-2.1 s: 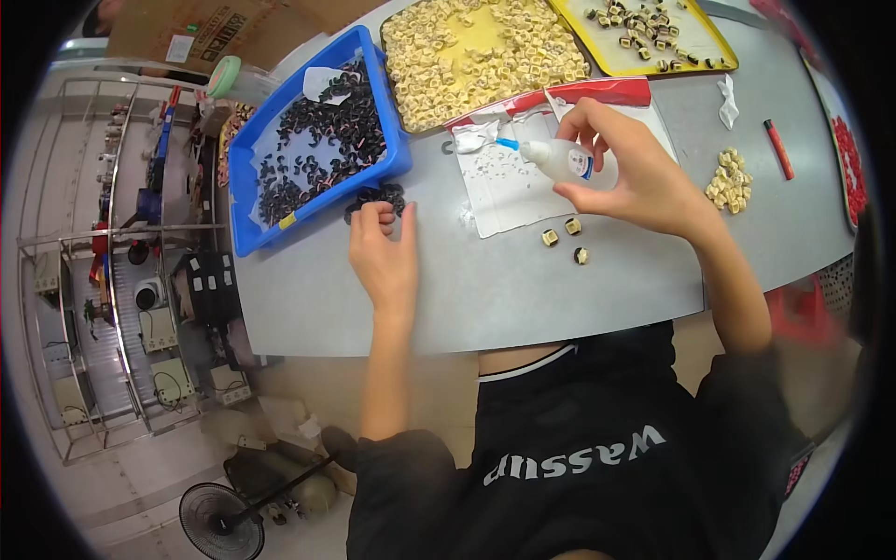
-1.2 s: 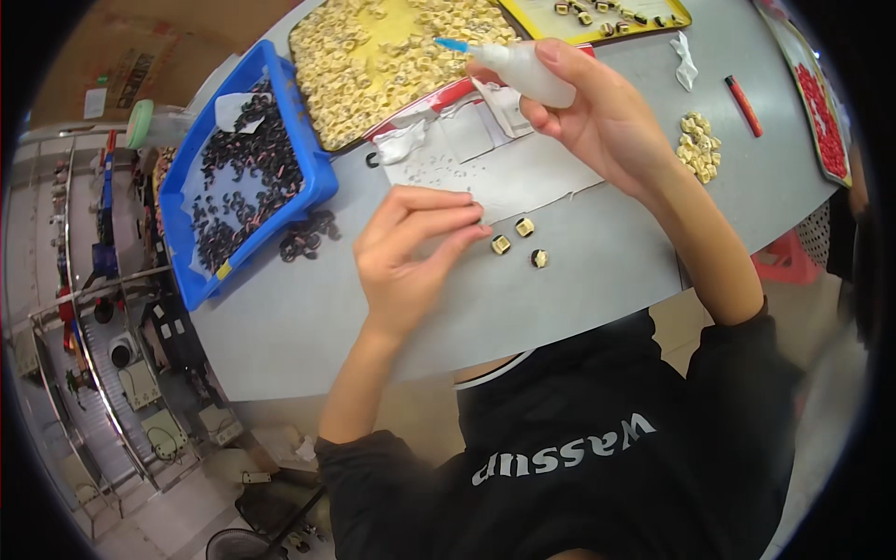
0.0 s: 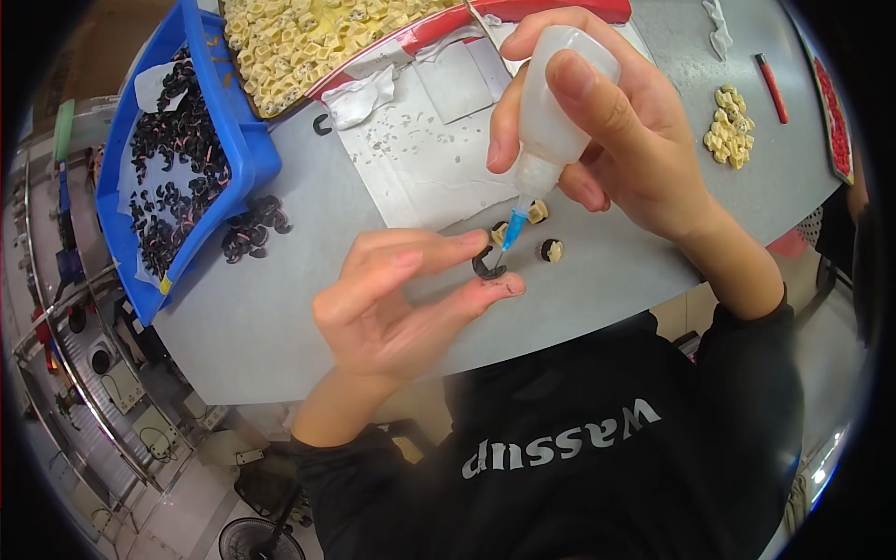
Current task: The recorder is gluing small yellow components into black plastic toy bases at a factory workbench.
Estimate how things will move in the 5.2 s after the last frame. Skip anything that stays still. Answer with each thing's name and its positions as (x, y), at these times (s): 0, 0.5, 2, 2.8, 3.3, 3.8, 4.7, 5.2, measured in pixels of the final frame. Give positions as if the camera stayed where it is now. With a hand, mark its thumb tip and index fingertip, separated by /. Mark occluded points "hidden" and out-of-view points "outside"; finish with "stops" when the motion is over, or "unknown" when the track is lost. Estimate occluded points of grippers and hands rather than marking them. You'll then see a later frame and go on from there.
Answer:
clear glue bottle with blue nozzle: (560, 106) (557, 106) (563, 98) (586, 68) (494, 156) (496, 144) stops
black C-shaped plastic piece: (484, 266) (484, 260) (484, 263) (462, 250) (306, 170) (335, 159) (390, 188) (462, 256)
small pale yellow toy head: hidden hidden hidden hidden hidden hidden (728, 100) (494, 205)
left hand: (503, 288)/(420, 245) (504, 282)/(411, 241) (513, 283)/(398, 234) (494, 264)/(357, 220) (335, 165)/(222, 183) (364, 160)/(251, 166) (416, 193)/(313, 178) (485, 259)/(403, 242)
right hand: (555, 58)/(529, 55) (545, 64)/(516, 55) (555, 41)/(532, 45) (611, 6)/(558, 6) (512, 167)/(508, 137) (538, 163)/(523, 143) (732, 101)/(728, 85) (516, 234)/(475, 210)

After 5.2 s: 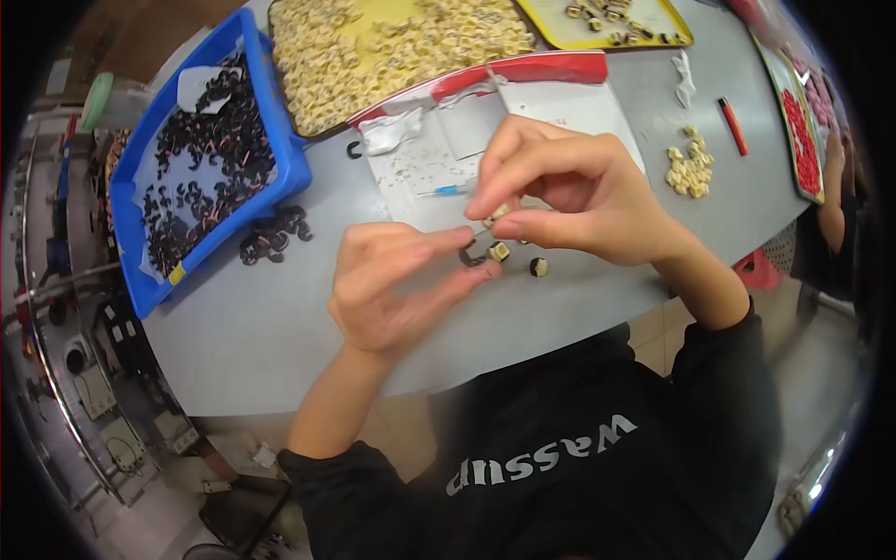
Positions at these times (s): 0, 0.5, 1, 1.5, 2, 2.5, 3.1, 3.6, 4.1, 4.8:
black C-shaped plastic piece: (469, 256) (472, 271) (479, 273) (489, 287) (491, 296) hidden hidden hidden hidden hidden
small pale yellow toy head: (497, 214) (494, 248) (492, 265) (499, 280) (502, 292) (514, 318) (510, 341) (509, 344) stops
left hand: (483, 268)/(432, 234) (488, 283)/(433, 264) (492, 292)/(442, 259) (498, 301)/(463, 279) (495, 311)/(470, 287) (506, 331)/(495, 311) (508, 356)/(499, 325) (503, 366)/(496, 332) (511, 362)/(501, 335) (508, 372)/(495, 343)
right hand: (511, 238)/(484, 216) (511, 265)/(504, 228) (508, 277)/(505, 238) (510, 291)/(523, 214) (513, 303)/(532, 216) (533, 338)/(538, 229) (533, 363)/(535, 251) (531, 364)/(531, 255) stops

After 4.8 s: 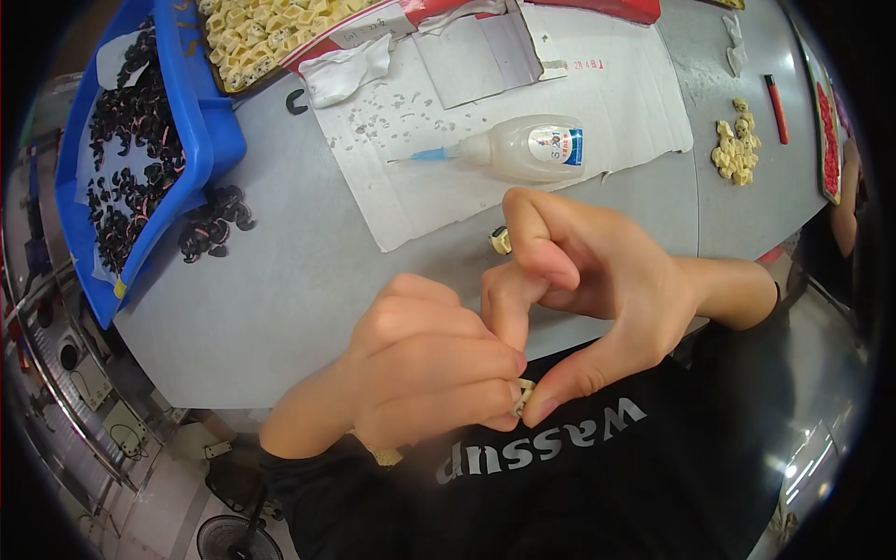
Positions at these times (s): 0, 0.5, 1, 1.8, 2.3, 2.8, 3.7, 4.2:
black C-shaped plastic piece: hidden hidden hidden (472, 284) (478, 386) hidden hidden hidden
small pale yellow toy head: (522, 398) (523, 399) (521, 394) (486, 276) (493, 384) (514, 424) stops
left hand: (516, 411)/(505, 389) (522, 409)/(514, 385) (523, 402)/(511, 382) (482, 311)/(473, 253) (494, 362)/(475, 345) (530, 433)/(500, 421) stops
right hand: (544, 419)/(561, 278) (549, 421)/(561, 280) (549, 417)/(560, 273) (517, 289)/(528, 233) (527, 386)/(519, 301) (548, 433)/(540, 338) (545, 429)/(549, 327) (546, 430)/(550, 328)

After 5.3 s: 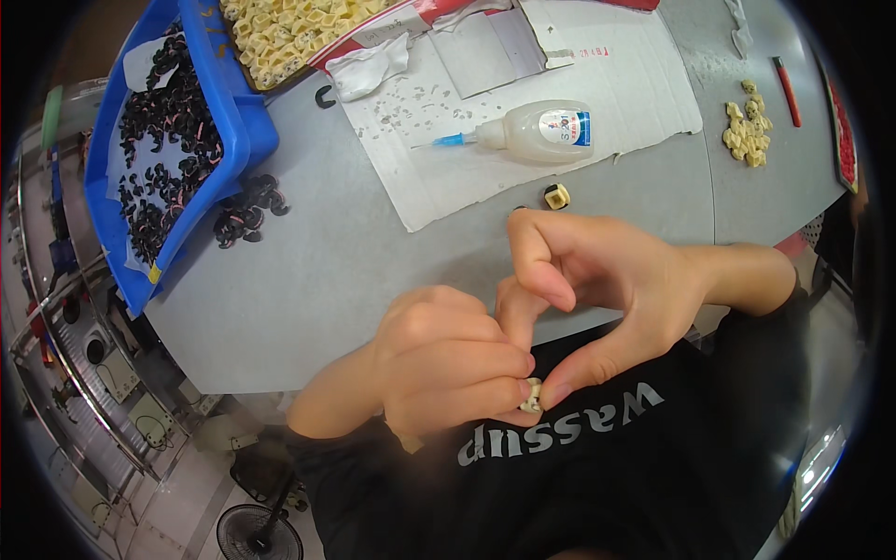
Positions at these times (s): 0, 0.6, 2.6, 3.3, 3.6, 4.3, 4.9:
small pale yellow toy head: (532, 395) (530, 332) (537, 367) (533, 363) (516, 358) (506, 322) (500, 320)
left hand: (541, 399)/(522, 381) (528, 319)/(531, 326) (522, 342)/(531, 364) (533, 352)/(525, 361) (523, 334)/(507, 339) (502, 302)/(501, 306) (503, 303)/(497, 301)
right hand: (561, 399)/(563, 299) (553, 355)/(539, 280) (568, 384)/(545, 302) (564, 380)/(539, 303) (542, 369)/(530, 299) (534, 351)/(513, 279) (526, 340)/(512, 275)

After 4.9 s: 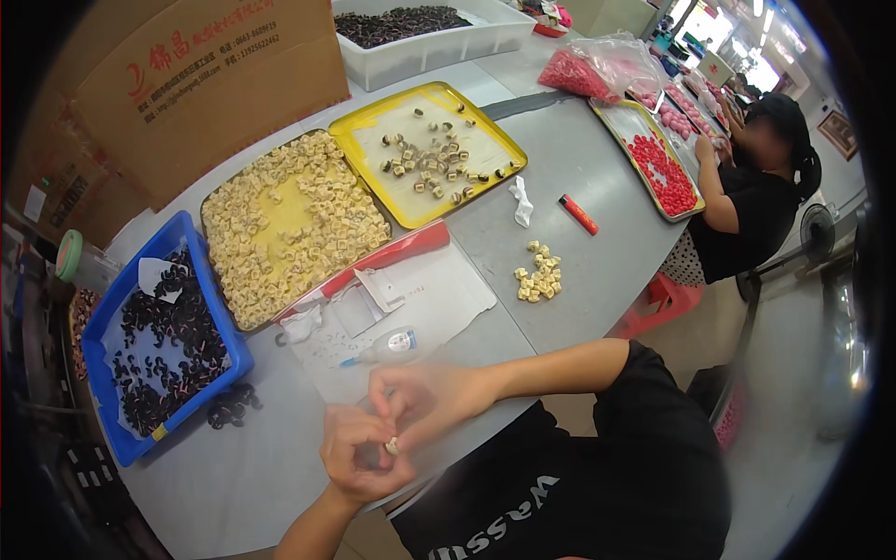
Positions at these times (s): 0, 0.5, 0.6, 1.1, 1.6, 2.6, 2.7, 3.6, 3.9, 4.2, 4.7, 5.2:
clear glue bottle with blue nozzle: (393, 346) (393, 346) (393, 346) (393, 346) (393, 346) (380, 337) (380, 336) (376, 319) (385, 302) (399, 273) (416, 264) (403, 287)
black C-shaped plastic piece: hidden hidden hidden (375, 408) (376, 423) (414, 406) stops
small pale yellow toy head: (392, 445) (387, 454) (390, 449) (379, 404) (381, 417) (417, 405) stops
black C-shaped plastic piece: hidden hidden hidden hidden hidden hidden hidden (225, 425) (226, 420) (270, 410) (367, 383) (371, 388)
left hand: (397, 442)/(385, 432) (387, 450)/(378, 444) (388, 447)/(378, 440) (393, 415)/(370, 394) (388, 424)/(368, 402) (225, 433)/(214, 425) (222, 434)/(211, 426) (226, 440)/(219, 428) (227, 434)/(221, 423) (290, 402)/(285, 388) (374, 385)/(363, 371) (385, 402)/(382, 387)
right hand: (405, 447)/(388, 418) (401, 455)/(385, 426) (403, 452)/(387, 424) (391, 397)/(389, 388) (397, 390)/(397, 369) (411, 339)/(398, 320) (409, 339)/(396, 320) (397, 335)/(385, 310) (403, 308)/(383, 297) (420, 264)/(385, 268) (433, 253)/(399, 253) (418, 258)/(391, 278)

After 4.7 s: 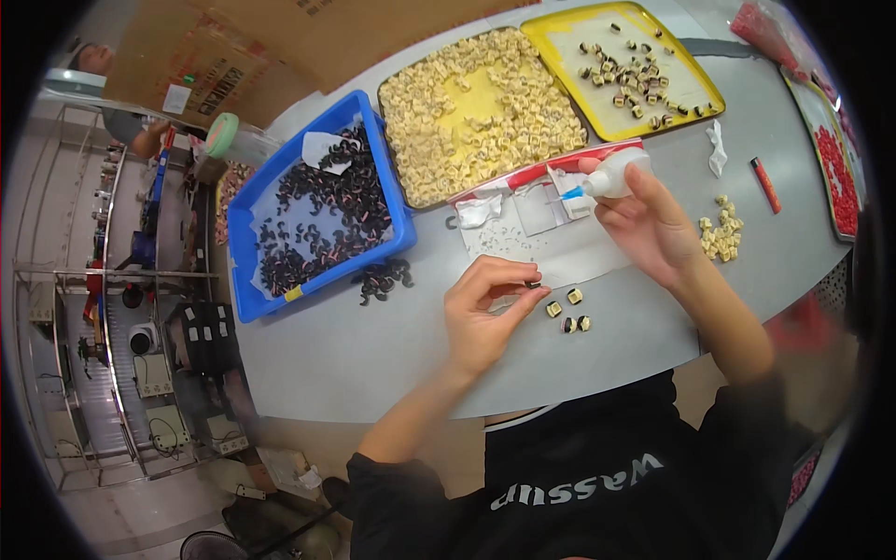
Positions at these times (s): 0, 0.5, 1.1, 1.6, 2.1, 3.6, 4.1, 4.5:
clear glue bottle with blue nozzle: (616, 174) (596, 194) (591, 216) (590, 218) (590, 219) (594, 216) (592, 213) (598, 203)
black C-shaped plastic piece: (532, 284) (534, 291) (537, 300) stops
left hand: (538, 289)/(533, 271) (541, 311)/(545, 294) (543, 313)/(511, 279) stops
right hand: (636, 167)/(598, 158) (618, 168)/(585, 182) (602, 197)/(579, 202) (598, 201)/(577, 205) (593, 208)/(579, 210) (604, 201)/(583, 202) (608, 202)/(584, 201) (616, 188)/(590, 193)

